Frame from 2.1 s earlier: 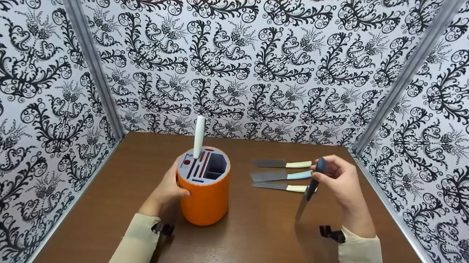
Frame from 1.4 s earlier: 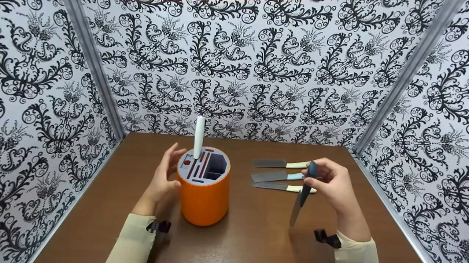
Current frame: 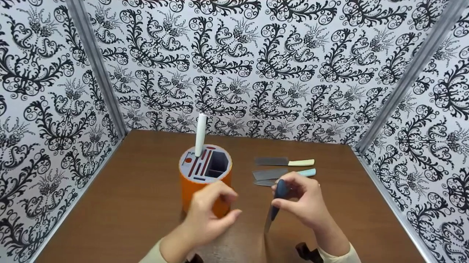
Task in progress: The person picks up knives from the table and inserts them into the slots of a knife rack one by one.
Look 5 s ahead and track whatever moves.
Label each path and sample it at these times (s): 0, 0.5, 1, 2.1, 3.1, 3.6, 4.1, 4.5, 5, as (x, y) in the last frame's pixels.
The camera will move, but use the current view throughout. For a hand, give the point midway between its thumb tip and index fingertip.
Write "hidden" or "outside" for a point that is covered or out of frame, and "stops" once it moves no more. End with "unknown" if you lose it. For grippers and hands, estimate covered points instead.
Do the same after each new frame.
knife with dark blue handle: (276, 206) (266, 215) (261, 216) (259, 216) (258, 214) (250, 213) (242, 207) (232, 206) (211, 202)
left hand: (240, 205) (259, 222) (261, 224) (262, 225) (263, 224) (258, 218) (249, 210) (240, 208) (216, 202)
right hand: (276, 196) (264, 210) (257, 218) (256, 217) (255, 213) (265, 174) (251, 167) (239, 175) (229, 181)

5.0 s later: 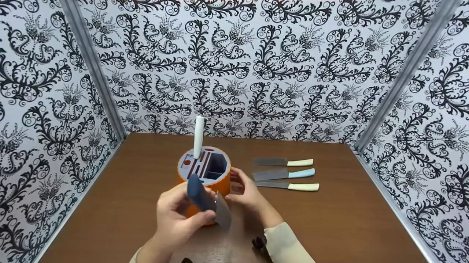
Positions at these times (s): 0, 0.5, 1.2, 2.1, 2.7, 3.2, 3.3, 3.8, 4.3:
knife with dark blue handle: (209, 203) (193, 202) (166, 185) (169, 164) (175, 153) (186, 154) (187, 155) stops
left hand: (214, 203) (189, 203) (158, 188) (164, 161) (177, 149) (192, 154) stops

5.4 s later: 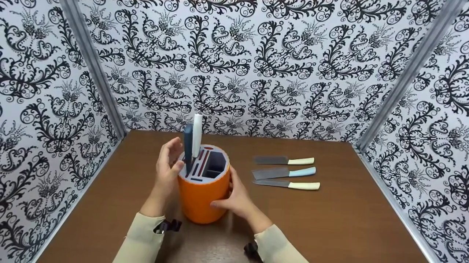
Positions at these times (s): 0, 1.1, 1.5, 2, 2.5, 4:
left hand: (183, 150) (191, 173) stops

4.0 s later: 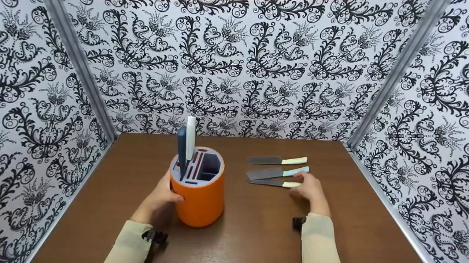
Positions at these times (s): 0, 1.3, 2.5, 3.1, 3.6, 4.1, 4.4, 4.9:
pointed knife with cream handle: (282, 184) (280, 190) (322, 185) (316, 180) (309, 181) (305, 182) (303, 182) (295, 185)
left hand: (185, 176) (186, 176) (185, 176) (185, 176) (186, 177) (180, 167) (165, 160) (143, 162)
right hand: (294, 186) (303, 196) (335, 167) (323, 161) (317, 161) (316, 161) (315, 161) (304, 165)

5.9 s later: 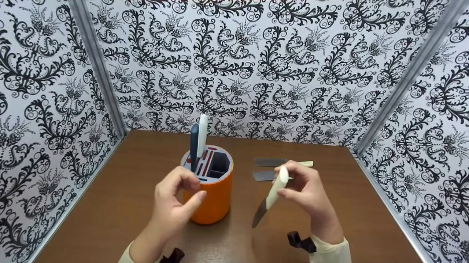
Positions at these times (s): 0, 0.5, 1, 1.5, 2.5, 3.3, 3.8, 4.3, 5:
pointed knife with cream handle: (270, 199) (248, 213) (241, 210) (238, 209) (239, 207) (229, 202) (219, 199) (215, 196) (211, 194)
left hand: (203, 190) (238, 209) (242, 213) (244, 215) (245, 212) (236, 207) (227, 202) (222, 199) (215, 198)
right hand: (277, 184) (250, 201) (241, 202) (237, 201) (239, 199) (253, 169) (236, 179) (226, 186) (222, 189)

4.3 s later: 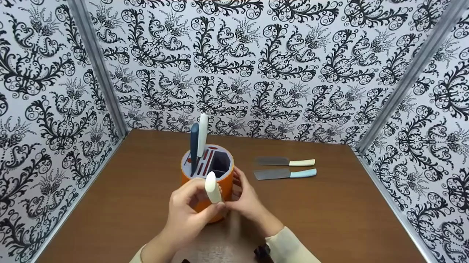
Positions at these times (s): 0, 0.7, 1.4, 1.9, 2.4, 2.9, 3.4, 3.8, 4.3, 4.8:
pointed knife with cream handle: (215, 196) (211, 194) (201, 191) (190, 185) (174, 159) (183, 142) (192, 127) (198, 124) (206, 128) (205, 139)
left hand: (223, 199) (215, 197) (202, 192) (188, 185) (170, 159) (181, 139) (195, 124) (203, 120) (210, 124) (209, 136)

